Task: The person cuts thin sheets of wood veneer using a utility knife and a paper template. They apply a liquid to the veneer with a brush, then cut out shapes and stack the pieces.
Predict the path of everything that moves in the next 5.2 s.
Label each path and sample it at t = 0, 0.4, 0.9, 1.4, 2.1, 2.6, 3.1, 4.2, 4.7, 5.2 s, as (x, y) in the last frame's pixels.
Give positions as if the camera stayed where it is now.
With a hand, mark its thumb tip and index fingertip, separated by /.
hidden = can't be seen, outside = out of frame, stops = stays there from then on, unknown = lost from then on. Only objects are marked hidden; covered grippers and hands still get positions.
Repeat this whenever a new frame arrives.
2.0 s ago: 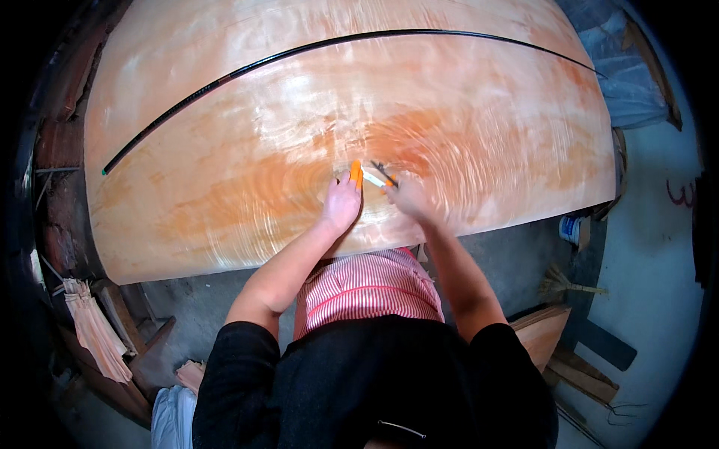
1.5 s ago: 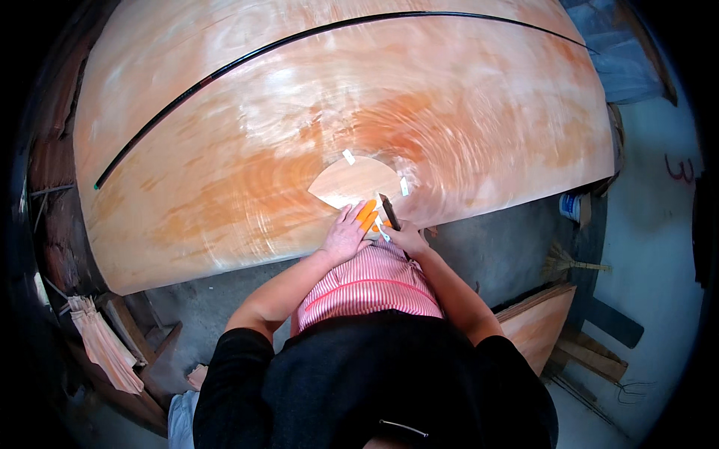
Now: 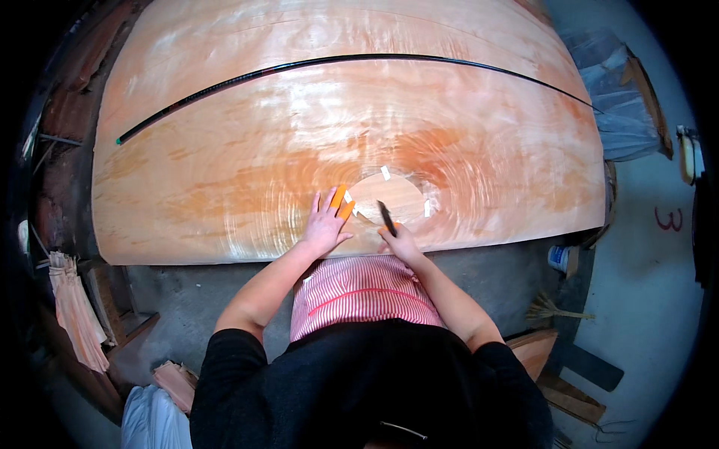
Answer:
utility knife: (386, 219) (436, 266) hidden hidden (472, 234) (417, 183) (397, 134) (380, 108) (289, 186) (235, 193)
large wood veneer sheet: (348, 135) (348, 135) (385, 129) (375, 109) (357, 78) (284, 48) stops
long black rod: (343, 57) (343, 57) (343, 57) (343, 57) (343, 57) (401, 112) (359, 43) outside stops
left hand: (351, 235)/(352, 204) (336, 274)/(341, 270) (291, 254)/(296, 249) (284, 259)/(285, 255) (297, 250)/(303, 261) (237, 129)/(260, 134) (227, 30)/(242, 32) (208, 141)/(187, 132) (202, 277)/(192, 275) (163, 278)/(159, 275)
right hand: (382, 230)/(385, 230) (428, 272)/(425, 272) (489, 246)/(480, 245) (479, 237)/(476, 242) (464, 239)/(459, 239) (410, 187)/(405, 191) (393, 137)/(391, 145) (380, 116)/(378, 111) (298, 193)/(292, 186) (239, 206)/(233, 200)

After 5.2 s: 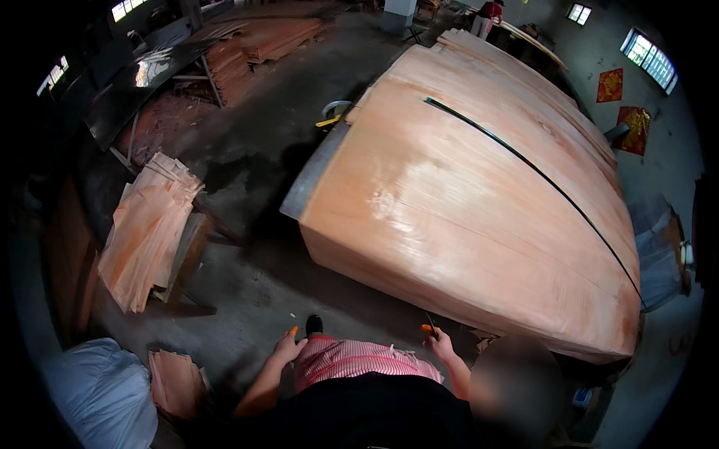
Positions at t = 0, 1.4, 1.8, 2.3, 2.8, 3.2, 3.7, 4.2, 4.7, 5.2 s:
utility knife: (431, 327) (391, 237) (386, 231) (361, 256) (337, 323) (367, 359) (407, 375) (432, 371) (467, 365) (494, 387)
round metal bowl: (336, 111) (336, 111) (338, 114) (316, 116) (350, 139) (442, 182) (528, 212) (540, 214) stops
yellow-handled brush: (328, 121) (328, 121) (330, 127) (302, 126) (329, 146) (420, 186) (509, 216) (525, 222) (525, 210) (529, 205)
left hand: (304, 342)/(292, 332) (322, 132)/(320, 137) (326, 137)/(326, 138) (297, 131)/(297, 130) (323, 139)/(323, 140) (414, 177)/(413, 177) (506, 207)/(505, 209) (517, 215)/(511, 221) (522, 202)/(517, 198) (521, 193)/(516, 194)
right hand: (429, 338)/(425, 330) (383, 234)/(375, 242) (381, 227)/(373, 237) (353, 254)/(355, 253) (332, 319)/(329, 318) (361, 354)/(358, 350) (401, 371)/(395, 369) (431, 366)/(425, 367) (466, 364)/(464, 366) (492, 386)/(489, 386)

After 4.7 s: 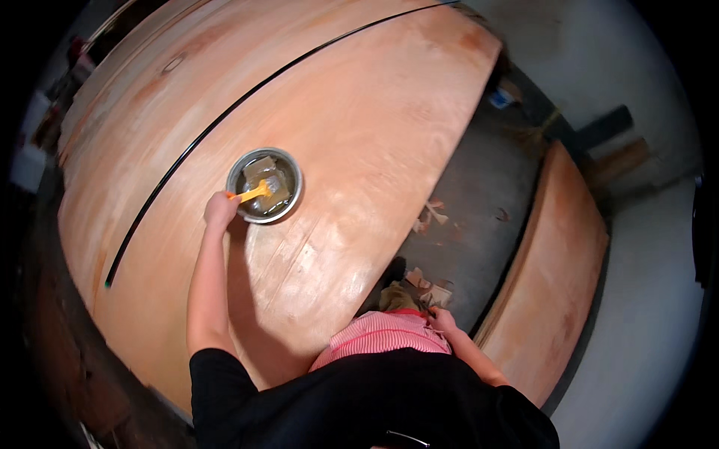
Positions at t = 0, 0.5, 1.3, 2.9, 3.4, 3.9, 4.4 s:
utility knife: (428, 313) (463, 261) (464, 254) (453, 275) (455, 266) (463, 268) (443, 260)
yellow-handled brush: (253, 193) (246, 198) (348, 139) (257, 204) (354, 135) (327, 183) (265, 293)
left hand: (240, 198)/(234, 201) (224, 212)/(225, 218) (336, 150)/(329, 154) (240, 211)/(237, 219) (340, 141)/(334, 146) (306, 188)/(300, 192) (246, 307)/(244, 310)
right hand: (427, 316)/(428, 314) (462, 265)/(460, 267) (464, 262)/(462, 263) (455, 284)/(453, 285) (455, 274)/(455, 276) (464, 276)/(463, 278) (445, 269)/(444, 271)

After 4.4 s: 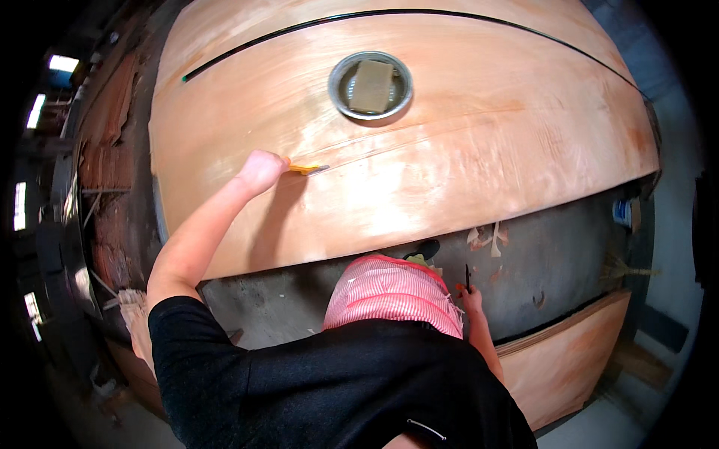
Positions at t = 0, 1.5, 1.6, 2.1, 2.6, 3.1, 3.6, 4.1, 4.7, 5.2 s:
utility knife: (467, 280) (463, 282) (465, 285) (461, 312) (499, 269) (521, 288) (535, 269) (526, 279) (552, 250) (571, 267)
yellow-handled brush: (306, 169) (355, 102) (358, 97) (347, 98) (465, 80) (582, 99) (549, 103) (457, 115) (513, 116) (586, 114)
left hand: (281, 168)/(277, 169) (327, 103)/(325, 111) (336, 97)/(331, 103) (329, 92)/(321, 98) (442, 71)/(439, 82) (578, 91)/(571, 87) (542, 95)/(536, 93) (441, 109)/(435, 110) (510, 111)/(506, 110) (592, 107)/(587, 103)
right hand: (462, 288)/(461, 289) (459, 291)/(457, 291) (460, 294)/(459, 294) (460, 312)/(459, 313) (497, 268)/(496, 272) (517, 291)/(514, 291) (531, 272)/(528, 274) (523, 282)/(521, 284) (550, 255)/(548, 255) (567, 270)/(565, 269)

